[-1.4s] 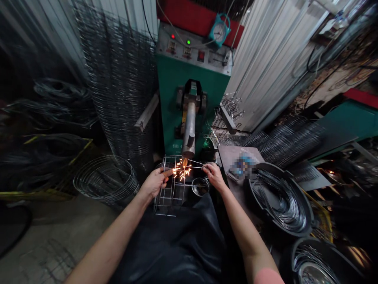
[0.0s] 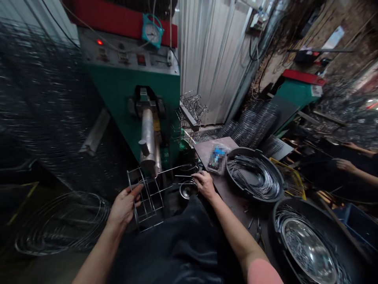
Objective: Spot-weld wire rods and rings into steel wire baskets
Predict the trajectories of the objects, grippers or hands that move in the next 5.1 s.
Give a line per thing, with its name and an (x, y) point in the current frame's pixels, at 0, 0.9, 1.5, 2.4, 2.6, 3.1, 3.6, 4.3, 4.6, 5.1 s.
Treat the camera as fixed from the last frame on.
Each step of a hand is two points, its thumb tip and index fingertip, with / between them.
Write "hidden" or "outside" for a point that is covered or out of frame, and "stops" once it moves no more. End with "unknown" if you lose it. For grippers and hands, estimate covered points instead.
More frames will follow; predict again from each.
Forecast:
left hand: (145, 187)/(141, 187) (144, 187)/(143, 188) (142, 185)/(140, 185) (143, 182)/(140, 184) (142, 182)/(140, 183) (142, 178)/(140, 180) (143, 176)/(140, 178) (143, 176)/(140, 178) (143, 176)/(140, 178) (141, 180)/(138, 181)
right hand: (194, 178)/(191, 176) (177, 179)/(174, 180) (175, 177)/(172, 178) (175, 175)/(172, 176) (175, 174)/(172, 175) (175, 171)/(172, 172) (174, 170)/(172, 171) (175, 171)/(173, 171) (174, 170)/(172, 171) (172, 174)/(171, 175)

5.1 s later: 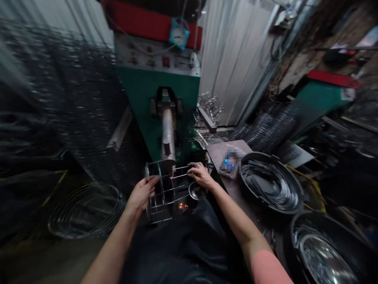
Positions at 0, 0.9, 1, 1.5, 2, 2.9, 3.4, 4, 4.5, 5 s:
steel wire basket with loop handle: (165, 190) (174, 244) (172, 253) (168, 251) (170, 243) (157, 234) (161, 211) (167, 201) stops
left hand: (161, 179)/(157, 179) outside/(145, 230) outside/(152, 259) outside/(152, 267) outside/(159, 269) (147, 237)/(144, 227) (156, 208)/(147, 201) (162, 191)/(155, 191) (162, 187)/(157, 188) (163, 185)/(158, 188)
right hand: (188, 175)/(186, 175) (178, 241)/(176, 245) (176, 239)/(175, 245) (184, 205)/(177, 217) (188, 187)/(177, 197) (201, 202)/(198, 189) (184, 189)/(184, 188) (185, 176)/(186, 177) (185, 172)/(186, 174) (185, 172)/(186, 174)

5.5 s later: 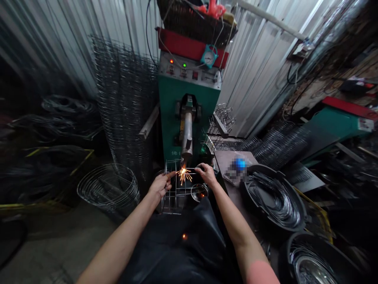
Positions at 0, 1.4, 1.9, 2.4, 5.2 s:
steel wire basket with loop handle: (175, 188) (176, 182) (177, 179) (178, 179) (171, 253)
left hand: (178, 173)/(172, 174) (174, 171)/(168, 172) (175, 168)/(169, 169) (175, 166)/(169, 168) (172, 188)/(171, 184)
right hand: (196, 168)/(196, 169) (194, 170)/(198, 173) (195, 167)/(198, 171) (194, 165)/(197, 169) (192, 183)/(192, 183)

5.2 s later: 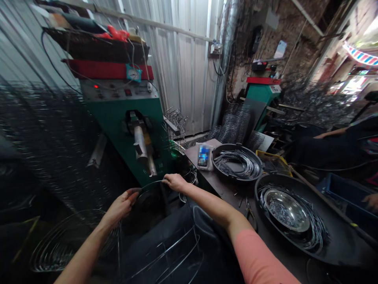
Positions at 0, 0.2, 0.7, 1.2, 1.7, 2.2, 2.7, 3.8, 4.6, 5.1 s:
steel wire basket with loop handle: (162, 246) (160, 248) (159, 249) (168, 248) (166, 238) (167, 235) (172, 234) (164, 243) (144, 246) (134, 249)
left hand: (140, 193)/(141, 192) (141, 192)/(141, 192) (143, 191)/(147, 185) (142, 187)/(148, 183) (144, 180)/(148, 180) (146, 180)/(149, 179) (143, 173)/(144, 173) (138, 183)/(141, 178) (118, 267)/(116, 264) (122, 259)/(113, 255)
right hand: (162, 182)/(163, 183) (162, 182)/(162, 183) (161, 183)/(159, 183) (161, 180)/(159, 180) (162, 174)/(161, 175) (163, 173)/(161, 174) (162, 173)/(162, 175) (164, 176)/(165, 180) (214, 173)/(213, 171) unknown

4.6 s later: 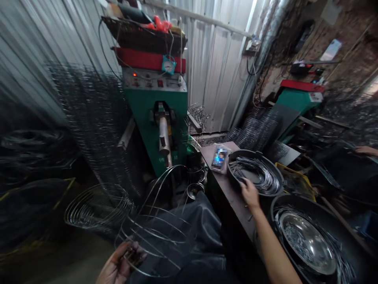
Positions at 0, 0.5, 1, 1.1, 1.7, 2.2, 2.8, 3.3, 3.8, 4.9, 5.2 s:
steel wire basket with loop handle: (152, 235) (144, 236) (147, 233) (148, 230) (131, 238) (133, 236) (140, 235) (136, 234) (134, 235) (143, 215) (153, 212)
short steel wire rod: hidden hidden hidden (255, 208) (209, 224) (208, 225) (208, 226) (206, 224) (206, 224) (174, 178) (174, 175)
left hand: (128, 249)/(127, 244) (133, 243)/(126, 235) (147, 245)/(133, 229) (147, 243)/(135, 229) (128, 244)/(127, 234) (126, 247)/(127, 237) (133, 244)/(131, 234) (130, 245)/(129, 235) (129, 246)/(129, 236) (139, 228)/(133, 217) (147, 220)/(144, 218)

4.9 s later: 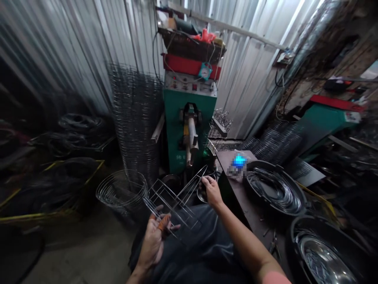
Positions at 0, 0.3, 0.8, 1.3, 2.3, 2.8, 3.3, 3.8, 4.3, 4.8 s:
steel wire basket with loop handle: (172, 207) (179, 206) (177, 196) (177, 194) (177, 193) (177, 193) (178, 193) (175, 209) (170, 215) (173, 211)
short steel wire rod: (200, 177) (200, 175) (195, 169) (194, 167) hidden hidden hidden hidden hidden hidden
left hand: (171, 217)/(162, 206) (175, 212)/(170, 209) (175, 199)/(168, 200) (175, 194)/(168, 196) (175, 195)/(170, 197) (174, 195)/(170, 197) (172, 195)/(169, 195) (173, 249)/(185, 240) (165, 252)/(174, 250) (171, 228)/(162, 219)
right hand: (202, 177)/(202, 182) (202, 175)/(201, 180) (197, 169)/(197, 174) (195, 165)/(194, 170) (194, 192)/(191, 193) (193, 191)/(190, 193) (195, 192)/(192, 195) (197, 196)/(196, 200) (282, 221)/(277, 216) (317, 270)/(310, 268)

